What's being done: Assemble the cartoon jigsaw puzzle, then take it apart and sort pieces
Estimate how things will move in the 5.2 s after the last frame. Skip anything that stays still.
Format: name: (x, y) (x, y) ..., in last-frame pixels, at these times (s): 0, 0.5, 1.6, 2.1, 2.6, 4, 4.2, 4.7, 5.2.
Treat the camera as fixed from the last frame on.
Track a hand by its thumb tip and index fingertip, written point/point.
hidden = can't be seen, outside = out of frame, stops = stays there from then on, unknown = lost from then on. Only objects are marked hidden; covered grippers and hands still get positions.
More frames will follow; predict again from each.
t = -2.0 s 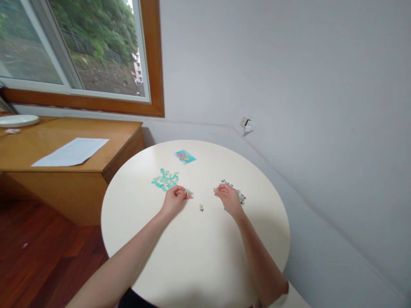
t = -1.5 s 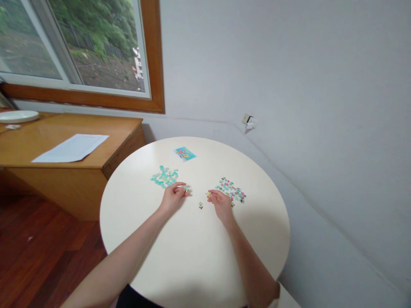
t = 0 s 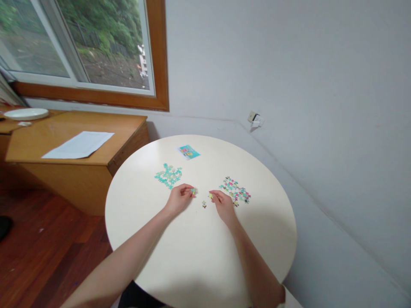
teal and green puzzle piece: (194, 191) (194, 193) (199, 196) (200, 193) (207, 193) (209, 204) stops
yellow-green puzzle piece: (211, 195) (210, 197) (202, 199) (200, 198) (197, 193) (201, 202) stops
left hand: (193, 192)/(194, 190) (195, 192)/(193, 192) (203, 198)/(200, 200) (202, 194)/(199, 195) (197, 191)/(197, 196) (200, 201)/(203, 201) (200, 202)/(202, 202) (199, 201)/(202, 201) (199, 200)/(205, 199)
right hand: (212, 194)/(208, 193) (211, 195)/(210, 192) (203, 196)/(202, 196) (200, 199)/(202, 200) (207, 193)/(211, 195) (208, 200)/(204, 203) stops

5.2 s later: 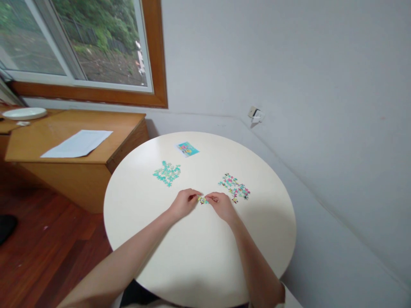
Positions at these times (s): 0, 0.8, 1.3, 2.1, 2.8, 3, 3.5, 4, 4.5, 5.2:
teal and green puzzle piece: (207, 199) (209, 197) (212, 196) (201, 202) (197, 198) (197, 199) (196, 200) (196, 200) (197, 201) hidden
yellow-green puzzle piece: (200, 198) (198, 197) (193, 189) hidden hidden hidden hidden hidden hidden hidden
left hand: (197, 197)/(203, 196) (195, 196)/(200, 197) (193, 187)/(191, 189) (206, 207)/(204, 202) (200, 201)/(198, 199) (199, 201)/(198, 200) (200, 203)/(198, 202) (200, 204)/(199, 202) (196, 202)/(200, 203) (196, 202)/(199, 204)
right hand: (206, 198)/(202, 200) (208, 193)/(208, 191) (210, 192)/(207, 186) (200, 198)/(213, 175) (202, 204)/(202, 198) stops

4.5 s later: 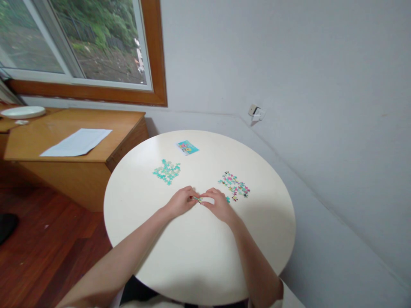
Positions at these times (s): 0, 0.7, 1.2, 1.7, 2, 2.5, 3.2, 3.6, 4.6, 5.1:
yellow-green puzzle piece: hidden hidden hidden hidden hidden hidden (189, 194) (201, 190) (209, 188) (207, 190)
left hand: (196, 200)/(200, 201) (196, 200)/(199, 202) (193, 200)/(197, 205) (194, 199)/(197, 205) (194, 199)/(197, 205) (193, 196)/(198, 198) (185, 176)/(198, 180) (187, 175)/(199, 180) (189, 183)/(188, 188) (195, 194)/(198, 202)
right hand: (201, 203)/(198, 197) (202, 202)/(199, 196) (202, 202)/(199, 197) (201, 200)/(199, 197) (201, 199)/(199, 197) (204, 196)/(201, 196) (194, 198)/(190, 192) (203, 189)/(197, 191) (209, 186)/(207, 183) (208, 188)/(206, 188)

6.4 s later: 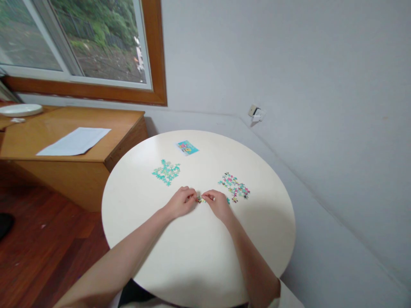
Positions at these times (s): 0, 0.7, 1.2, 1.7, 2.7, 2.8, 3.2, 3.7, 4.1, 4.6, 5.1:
left hand: (196, 195)/(197, 203) (195, 196)/(196, 204) (196, 198)/(197, 204) (197, 205)/(200, 208) (196, 206)/(202, 208) (196, 205)/(202, 207) (196, 202)/(203, 202) (196, 202)/(202, 203) (196, 201)/(202, 203) (195, 202)/(200, 204) (194, 204)/(201, 205)
right hand: (202, 196)/(200, 199) (202, 197)/(201, 199) (202, 198)/(202, 199) (204, 190)/(203, 195) (204, 190)/(203, 196) (204, 190)/(203, 196) (204, 191)/(203, 197) (204, 192)/(203, 197) (203, 192)/(203, 198) (203, 193)/(203, 198) (220, 187)/(218, 184)

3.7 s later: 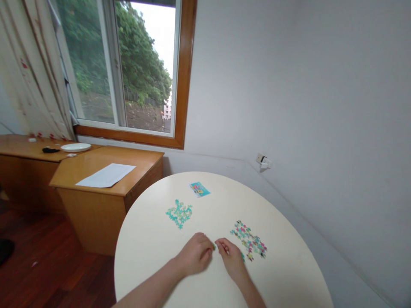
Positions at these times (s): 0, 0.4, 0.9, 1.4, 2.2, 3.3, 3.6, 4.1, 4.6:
right hand: (216, 241)/(215, 248) (215, 241)/(215, 249) (215, 242)/(214, 249) (233, 238)/(230, 233) (236, 245)/(240, 237) (237, 243)/(235, 238) (235, 243)/(232, 237) stops

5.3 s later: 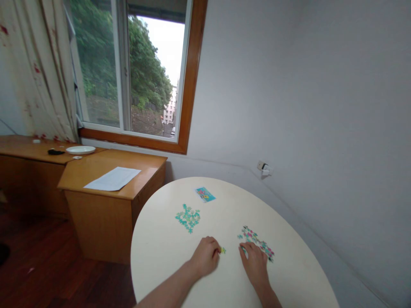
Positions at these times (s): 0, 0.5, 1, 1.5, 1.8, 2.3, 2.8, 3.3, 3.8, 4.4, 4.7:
turquoise puzzle piece: hidden hidden hidden hidden (241, 247) (239, 246) (240, 242) (240, 242) (240, 242) (237, 242) (224, 247)
left hand: (214, 254)/(221, 255) (215, 253)/(221, 253) (215, 251)/(220, 252) (213, 249)/(220, 251) (212, 248)/(220, 250) (211, 247)/(218, 248) (210, 244)/(216, 247) (208, 242)/(214, 245) (209, 242)/(214, 245) (210, 242)/(214, 245) (215, 247)/(217, 246)
right hand: (241, 247)/(239, 245) (242, 246)/(242, 248) (239, 246)/(240, 248) (240, 247)/(239, 247) (241, 247)/(238, 244) (240, 246)/(236, 244) (241, 244)/(238, 238) (241, 244)/(237, 238) (242, 243)/(237, 240) (236, 243)/(234, 240) (225, 247)/(225, 248)

